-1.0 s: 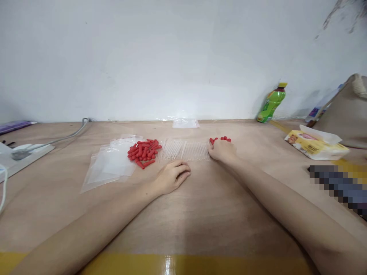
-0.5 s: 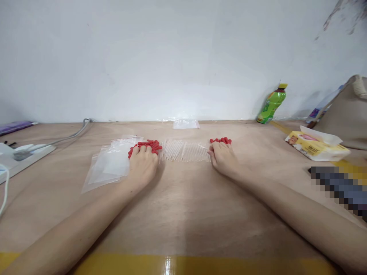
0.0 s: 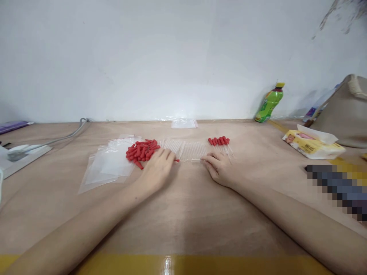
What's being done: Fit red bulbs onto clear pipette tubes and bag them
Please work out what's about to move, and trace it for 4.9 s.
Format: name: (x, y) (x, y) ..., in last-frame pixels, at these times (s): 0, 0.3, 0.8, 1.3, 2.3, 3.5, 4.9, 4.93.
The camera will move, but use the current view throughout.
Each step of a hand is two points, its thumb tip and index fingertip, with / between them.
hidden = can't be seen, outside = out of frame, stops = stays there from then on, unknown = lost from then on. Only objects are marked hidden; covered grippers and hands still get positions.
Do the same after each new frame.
red rubber bulb: (175, 160) (183, 166) (185, 169) (184, 168) (182, 168) (204, 140) (215, 141) (215, 141)
clear pipette tube: (198, 160) (197, 166) (196, 169) (195, 168) (195, 168) (214, 149) hidden hidden
left hand: (170, 162)/(172, 163) (187, 169)/(186, 165) (187, 171)/(189, 171) (188, 171)/(189, 169) (188, 171)/(189, 169) (187, 172)/(189, 160) (187, 172)/(189, 173) (187, 172)/(189, 173)
right hand: (206, 163)/(201, 161) (204, 169)/(199, 167) (203, 169)/(196, 168) (205, 168)/(197, 168) (200, 169)/(199, 171) (215, 152)/(216, 157) (214, 147)/(219, 153) (212, 147)/(217, 153)

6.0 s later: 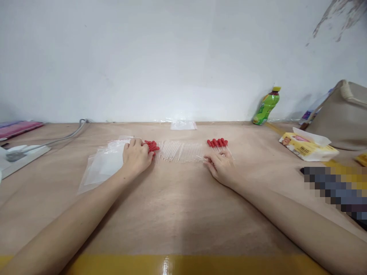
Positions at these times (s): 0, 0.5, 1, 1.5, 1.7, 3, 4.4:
red rubber bulb: hidden (182, 167) (182, 167) (183, 174) stops
clear pipette tube: (204, 159) (199, 163) (195, 169) (194, 174) stops
left hand: (153, 151)/(147, 154) (182, 166)/(181, 166) (185, 170)/(188, 167) (187, 175)/(189, 175) stops
right hand: (206, 161)/(205, 160) (204, 166)/(201, 165) (199, 173)/(195, 171) (198, 174)/(193, 174) (198, 173)/(194, 173) (196, 172)/(197, 177) (200, 174)/(200, 177)

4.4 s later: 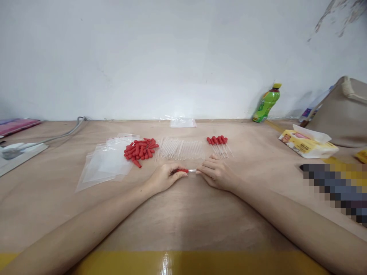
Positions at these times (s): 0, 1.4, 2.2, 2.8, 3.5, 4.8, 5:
red rubber bulb: (182, 170) (214, 141) hidden hidden hidden hidden hidden
clear pipette tube: (194, 171) (220, 151) hidden hidden hidden hidden hidden
red rubber bulb: (137, 163) (137, 163) (137, 163) (139, 164) (179, 166) (181, 168) (181, 170)
clear pipette tube: hidden hidden (203, 151) (211, 149) (198, 165) (194, 169) (194, 171)
left hand: (186, 173)/(187, 172) (184, 170)/(186, 168) (184, 171)/(186, 171) (138, 164)/(141, 168) (184, 168)/(185, 166) (185, 171)/(187, 169) (186, 172)/(187, 172)
right hand: (199, 171)/(200, 174) (217, 146)/(224, 152) (204, 149)/(207, 150) (211, 148)/(212, 149) (204, 169)/(201, 168) (200, 170)/(198, 169) (201, 170)/(199, 173)

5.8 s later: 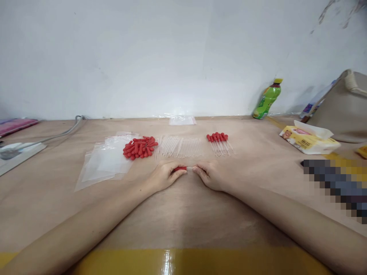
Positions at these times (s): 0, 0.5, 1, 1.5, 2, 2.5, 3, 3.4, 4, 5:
red rubber bulb: (180, 168) (211, 131) (215, 137) hidden hidden hidden hidden hidden hidden hidden
clear pipette tube: (192, 168) (217, 142) hidden hidden hidden hidden hidden hidden hidden hidden
red rubber bulb: hidden hidden hidden hidden hidden hidden (156, 137) (178, 160) (178, 159) (177, 164)
clear pipette tube: hidden hidden hidden hidden (200, 149) (193, 159) (193, 159) (194, 160) (191, 160) (192, 163)
left hand: (185, 171)/(188, 169) (185, 170)/(187, 161) (184, 170)/(186, 167) (184, 170)/(186, 169) (180, 162)/(177, 165) (158, 142)/(157, 141) (161, 139)/(163, 138) (180, 164)/(176, 163) (183, 164)/(185, 159) (184, 168)/(186, 164)
right hand: (195, 168)/(197, 176) (215, 140)/(218, 147) (214, 143)/(217, 148) (203, 146)/(204, 147) (201, 146)/(202, 147) (198, 163)/(193, 160) (200, 162)/(194, 161) stops

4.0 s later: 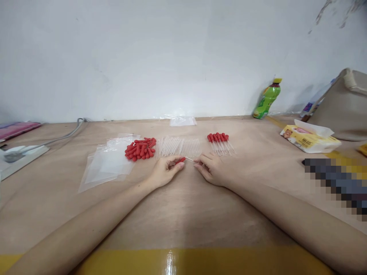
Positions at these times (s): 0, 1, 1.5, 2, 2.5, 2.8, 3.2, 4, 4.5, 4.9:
red rubber bulb: (179, 160) (179, 165) (179, 167) (180, 168) (199, 141) (213, 136) (212, 138) hidden hidden hidden
clear pipette tube: (192, 160) (193, 164) (193, 166) (192, 168) (209, 149) (218, 147) hidden hidden hidden hidden
left hand: (184, 165)/(186, 160) (185, 168)/(187, 164) (185, 170)/(187, 167) (185, 171)/(188, 168) (183, 168)/(184, 154) (183, 169)/(184, 158) (183, 169)/(184, 159) (183, 168)/(185, 161) (183, 169)/(185, 163) (179, 162)/(177, 163)
right hand: (196, 165)/(195, 165) (199, 164)/(196, 164) (196, 166)/(195, 169) (193, 167)/(198, 175) (211, 150)/(215, 157) (218, 141)/(222, 148) (215, 145)/(218, 151) (203, 145)/(207, 149) (201, 145)/(204, 149) (204, 154)/(204, 156)

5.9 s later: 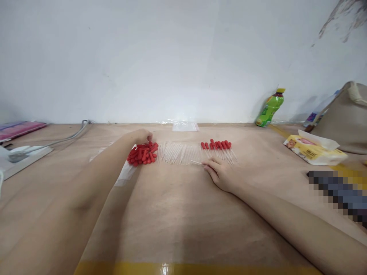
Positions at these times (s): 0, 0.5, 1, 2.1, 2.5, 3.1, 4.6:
red rubber bulb: (150, 141) (161, 143) (178, 168) (181, 176) (179, 173) (181, 177) (213, 144)
clear pipette tube: (198, 163) (200, 162) (192, 168) (194, 175) (193, 173) (194, 177) (218, 155)
left hand: (148, 144)/(149, 143) (164, 146)/(167, 142) (184, 171)/(180, 167) (186, 178)/(187, 178) (186, 177)/(187, 175) (187, 180)/(189, 177) (186, 177)/(186, 175)
right hand: (207, 167)/(200, 165) (208, 165)/(202, 165) (200, 170)/(194, 168) (199, 175)/(194, 177) (201, 173)/(198, 174) (196, 176)/(198, 183) (215, 148)/(221, 156)

